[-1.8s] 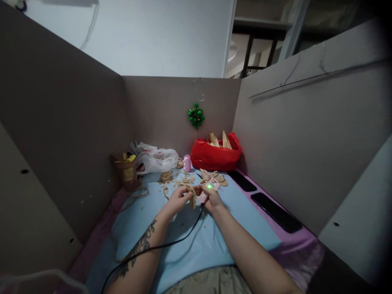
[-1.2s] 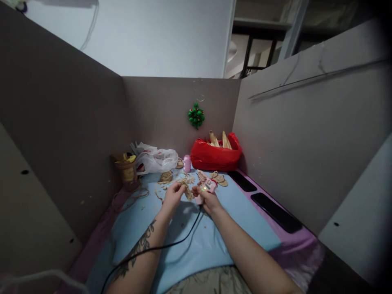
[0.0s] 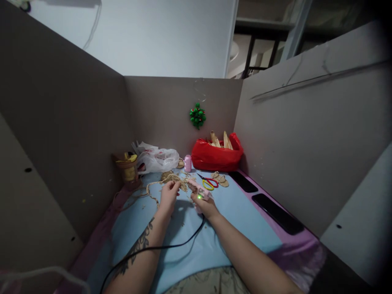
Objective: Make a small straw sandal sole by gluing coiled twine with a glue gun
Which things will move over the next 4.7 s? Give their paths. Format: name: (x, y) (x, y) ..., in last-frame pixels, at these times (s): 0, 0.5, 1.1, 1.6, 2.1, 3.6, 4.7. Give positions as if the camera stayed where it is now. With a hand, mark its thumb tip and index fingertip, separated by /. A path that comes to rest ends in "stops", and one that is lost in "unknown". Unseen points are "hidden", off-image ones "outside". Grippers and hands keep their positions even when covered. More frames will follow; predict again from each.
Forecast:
coiled twine sole with loose tail: (183, 185) (189, 192) (188, 191) (178, 181) (176, 180) (175, 179) (189, 192)
left hand: (181, 182)/(178, 188) (187, 188)/(184, 193) (187, 188)/(184, 194) (180, 182)/(177, 188) (180, 182)/(179, 186) (176, 180)/(175, 180) (188, 188)/(185, 194)
right hand: (190, 195)/(191, 189) (194, 193)/(195, 181) (193, 194)/(194, 181) (191, 197)/(193, 196) (191, 197)/(193, 197) unknown

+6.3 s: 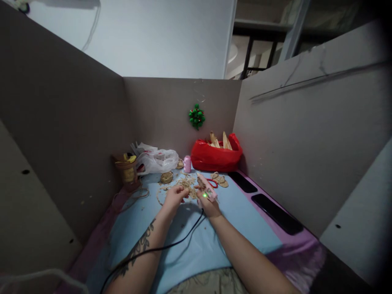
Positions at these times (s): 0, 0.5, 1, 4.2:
pink glue gun: (207, 189) (204, 191) (208, 189) (232, 181)
coiled twine sole with loose tail: (191, 191) (190, 191) (191, 196) (218, 188)
left hand: (190, 190)/(186, 195) (188, 187)/(184, 192) (193, 193)/(189, 200) (175, 193)/(180, 182)
right hand: (197, 190)/(196, 182) (192, 195)/(195, 181) (195, 189)/(198, 188) (218, 180)/(223, 175)

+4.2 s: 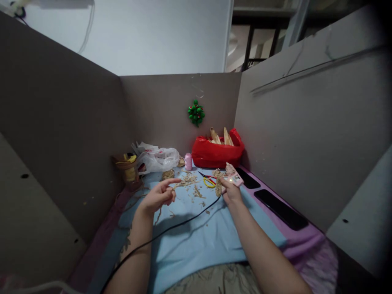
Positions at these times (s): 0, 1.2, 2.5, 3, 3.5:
pink glue gun: (233, 177) hidden (217, 186) stops
coiled twine sole with loose tail: (219, 185) hidden (200, 188) (198, 191) (199, 193)
left hand: (174, 192)/(180, 181) (188, 187)/(189, 181) (196, 191)/(195, 193) (192, 191)/(192, 195) (195, 194)/(193, 197)

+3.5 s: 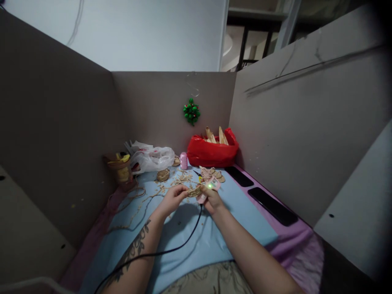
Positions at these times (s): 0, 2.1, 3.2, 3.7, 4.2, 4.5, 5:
pink glue gun: (210, 187) (206, 191) hidden hidden (203, 191) stops
coiled twine sole with loose tail: (194, 192) (182, 179) stops
left hand: (190, 193)/(188, 196) (178, 183)/(176, 181) (178, 184)/(177, 183) stops
right hand: (200, 185)/(200, 185) (195, 195)/(196, 189) unknown

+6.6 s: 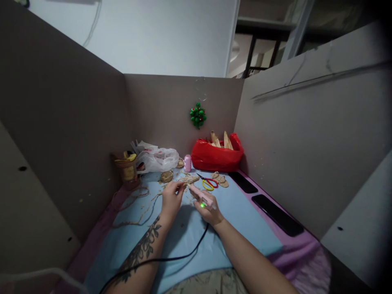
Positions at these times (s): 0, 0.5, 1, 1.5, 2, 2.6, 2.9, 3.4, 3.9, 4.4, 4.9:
pink glue gun: (203, 197) (202, 197) (201, 198) (201, 198) (213, 192) (218, 186) (212, 191) (210, 191) (213, 188) stops
coiled twine sole with loose tail: (190, 180) (191, 180) (191, 180) (189, 180) (189, 180) (198, 188) (196, 193) stops
left hand: (184, 186)/(185, 186) (184, 186)/(181, 182) (183, 187)/(182, 187) (181, 187)/(180, 187) (185, 186)/(178, 186) (190, 197)/(184, 189) (184, 184)/(188, 180) (191, 188)/(195, 188) (192, 191)/(197, 191) (191, 193)/(195, 192) (192, 194)/(193, 196)
right hand: (195, 201)/(190, 195) (194, 202)/(191, 197) (193, 202)/(190, 198) (193, 202)/(190, 200) (203, 193)/(205, 182) (203, 187)/(209, 180) (199, 193)/(205, 179) (199, 194)/(202, 183) (201, 193)/(203, 182) (200, 192)/(204, 182) (201, 190)/(205, 188)

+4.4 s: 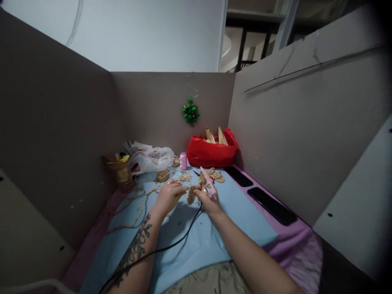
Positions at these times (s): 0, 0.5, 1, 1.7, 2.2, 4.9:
right hand: (195, 190)/(199, 179) (196, 188)/(200, 185) (197, 187)/(201, 182) (198, 187)/(203, 182) (198, 186)/(203, 183) (202, 183)/(208, 181)

